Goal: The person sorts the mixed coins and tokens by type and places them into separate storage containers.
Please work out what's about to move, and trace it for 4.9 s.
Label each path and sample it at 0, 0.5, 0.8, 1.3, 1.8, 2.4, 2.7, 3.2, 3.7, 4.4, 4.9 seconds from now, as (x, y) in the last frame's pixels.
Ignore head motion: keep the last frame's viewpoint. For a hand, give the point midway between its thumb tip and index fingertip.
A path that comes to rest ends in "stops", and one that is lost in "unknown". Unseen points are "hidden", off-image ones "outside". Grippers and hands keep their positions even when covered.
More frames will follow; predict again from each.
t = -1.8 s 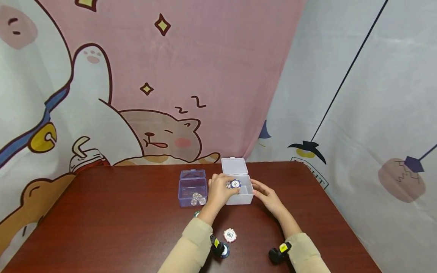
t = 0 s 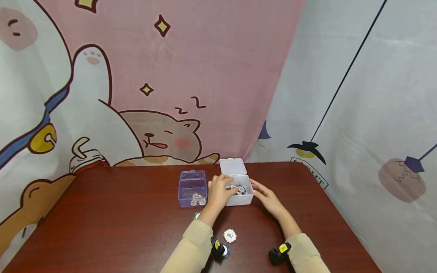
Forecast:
white poker chip: (230, 236) (230, 236) (230, 236) (230, 236) (230, 236) (230, 236) (230, 235) (231, 236) (230, 236) (231, 228) (233, 219)
left hand: (241, 184) (240, 188) (238, 194) (236, 206) (239, 221) (241, 236) (241, 239) (240, 239) (240, 240) (240, 230) (242, 220)

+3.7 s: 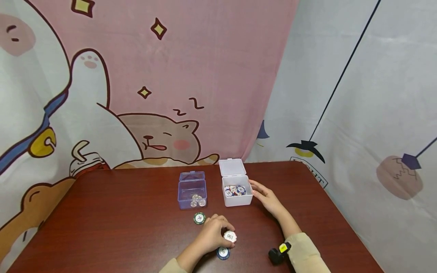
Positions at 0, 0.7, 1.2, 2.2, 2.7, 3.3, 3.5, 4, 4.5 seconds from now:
white poker chip: (230, 237) (230, 228) (232, 219) (233, 200) (234, 192) (234, 186) (233, 185) (232, 186) hidden
left hand: (240, 240) (239, 230) (242, 220) (242, 201) (242, 192) (242, 186) stops

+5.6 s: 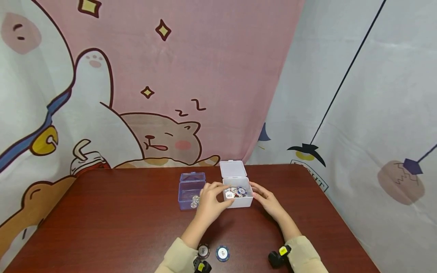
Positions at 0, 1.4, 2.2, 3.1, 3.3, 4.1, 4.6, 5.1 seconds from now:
green poker chip: (197, 218) (197, 218) (200, 219) (200, 220) (200, 221) (205, 222) (219, 217) (228, 205)
left hand: (237, 194) (210, 212) (207, 219) (206, 221) (207, 223) (213, 223) (227, 218) (235, 206)

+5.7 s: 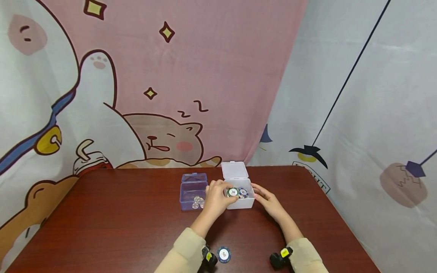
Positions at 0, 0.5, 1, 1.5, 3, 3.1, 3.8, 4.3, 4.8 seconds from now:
left hand: (241, 193) (241, 188) (242, 187) (241, 186) (240, 210) (239, 212) (233, 227) (233, 247) (232, 256)

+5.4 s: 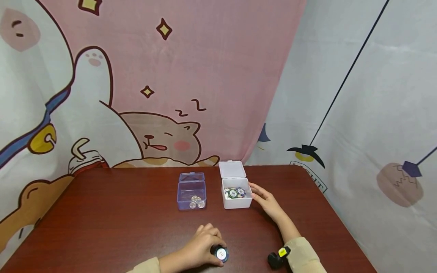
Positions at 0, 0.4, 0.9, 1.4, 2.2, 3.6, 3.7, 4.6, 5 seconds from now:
blue poker chip: (222, 254) (222, 251) (224, 243) (226, 232) (231, 212) (232, 185) (231, 186) (228, 192) (228, 192)
left hand: (230, 259) (230, 255) (232, 246) (234, 233) (238, 213) (238, 187) (238, 187) (238, 188) (235, 198)

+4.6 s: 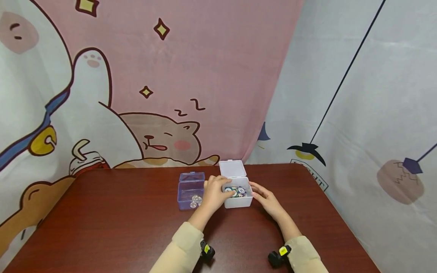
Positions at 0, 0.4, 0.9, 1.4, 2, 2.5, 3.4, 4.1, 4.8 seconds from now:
brown poker chip: (202, 251) (202, 251) (202, 251) (202, 251) (202, 251) (203, 250) (203, 251) (202, 250) (208, 239)
left hand: (238, 187) (235, 197) (229, 212) (221, 224) (213, 240) (211, 250) (210, 255) (209, 254) (215, 241)

